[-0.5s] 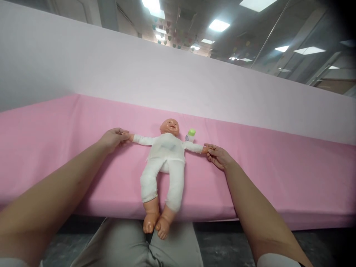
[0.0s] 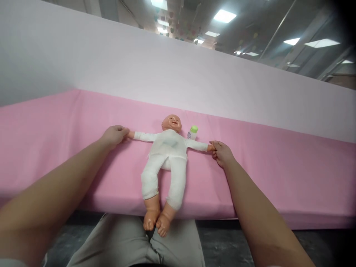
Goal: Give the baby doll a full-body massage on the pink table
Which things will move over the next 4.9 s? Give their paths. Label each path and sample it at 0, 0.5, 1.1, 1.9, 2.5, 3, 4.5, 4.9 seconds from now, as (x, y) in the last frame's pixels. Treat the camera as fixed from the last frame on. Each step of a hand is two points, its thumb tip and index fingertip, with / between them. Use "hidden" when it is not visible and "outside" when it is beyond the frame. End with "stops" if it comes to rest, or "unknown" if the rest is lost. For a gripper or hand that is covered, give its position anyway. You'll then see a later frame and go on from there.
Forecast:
right hand: (210, 141)/(210, 143) (210, 144)/(213, 142) (211, 142)/(211, 145) (208, 145)/(210, 147) (208, 148)/(211, 145) (210, 144)/(209, 146) (207, 151)/(210, 149) (212, 143)/(212, 150)

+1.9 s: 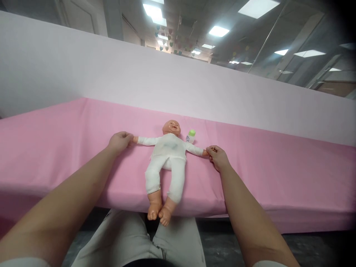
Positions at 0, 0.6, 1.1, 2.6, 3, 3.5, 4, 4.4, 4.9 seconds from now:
left hand: (134, 138)/(133, 138) (136, 140)/(133, 135) (134, 137)/(133, 138) (136, 141)/(134, 139) (135, 137)/(133, 139) (137, 141)/(134, 138) (135, 137)/(134, 139) (137, 140)/(134, 135) (147, 135)/(143, 130)
right hand: (206, 148)/(208, 150) (206, 151)/(209, 148) (208, 147)/(207, 149) (205, 153)/(208, 151) (210, 146)/(210, 152) (205, 154)/(209, 152) (209, 148)/(209, 149) (209, 150)/(210, 147) (202, 141)/(204, 140)

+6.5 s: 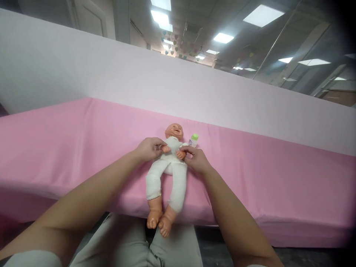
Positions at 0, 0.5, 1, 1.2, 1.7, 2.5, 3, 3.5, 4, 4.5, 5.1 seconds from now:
right hand: (184, 156)/(180, 148) (208, 144)/(213, 141) (200, 145)/(209, 138) (186, 153)/(185, 147) (206, 142)/(210, 138) (184, 153)/(184, 146) (207, 141)/(211, 139) unknown

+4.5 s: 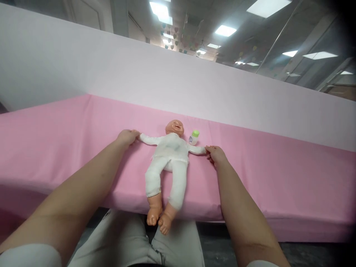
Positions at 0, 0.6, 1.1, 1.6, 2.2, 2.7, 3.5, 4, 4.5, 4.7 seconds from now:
left hand: (141, 134)/(138, 135) (163, 145)/(164, 142) (143, 132)/(139, 131) (143, 132)/(140, 131) (165, 144)/(165, 141) (141, 134)/(140, 131) (159, 171)/(170, 154) (161, 151)/(168, 143) (161, 176)/(173, 165) (162, 169)/(174, 158)

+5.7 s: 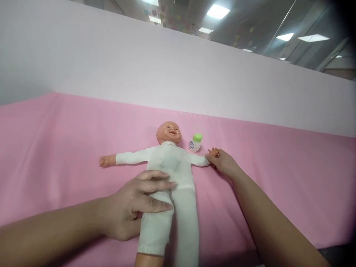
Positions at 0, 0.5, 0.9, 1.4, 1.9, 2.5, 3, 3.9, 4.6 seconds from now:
left hand: (157, 220)/(176, 210) (154, 170)/(162, 161) (152, 183)/(167, 175) (158, 220)/(172, 209) (150, 172)/(145, 178) (159, 226)/(169, 226) (147, 170)/(148, 175) (158, 224)/(173, 222) (150, 171)/(151, 177)

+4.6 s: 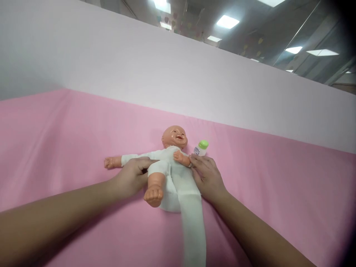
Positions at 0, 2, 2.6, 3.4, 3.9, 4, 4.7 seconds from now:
baby doll in white bodysuit: (177, 179) (174, 179) (178, 176) (174, 179) (173, 178) (171, 178) (161, 177)
left hand: (155, 174)/(156, 180) (160, 229)/(181, 222) (155, 172)/(158, 176) (160, 235)/(158, 244) (158, 192)/(157, 194) (157, 179)/(154, 179) (152, 162)/(147, 147)
right hand: (195, 167)/(188, 157) (213, 154)/(213, 149) (204, 159)/(207, 145) (213, 159)/(220, 151) (194, 178)/(185, 174) (192, 179)/(182, 173) (168, 238)/(159, 229)

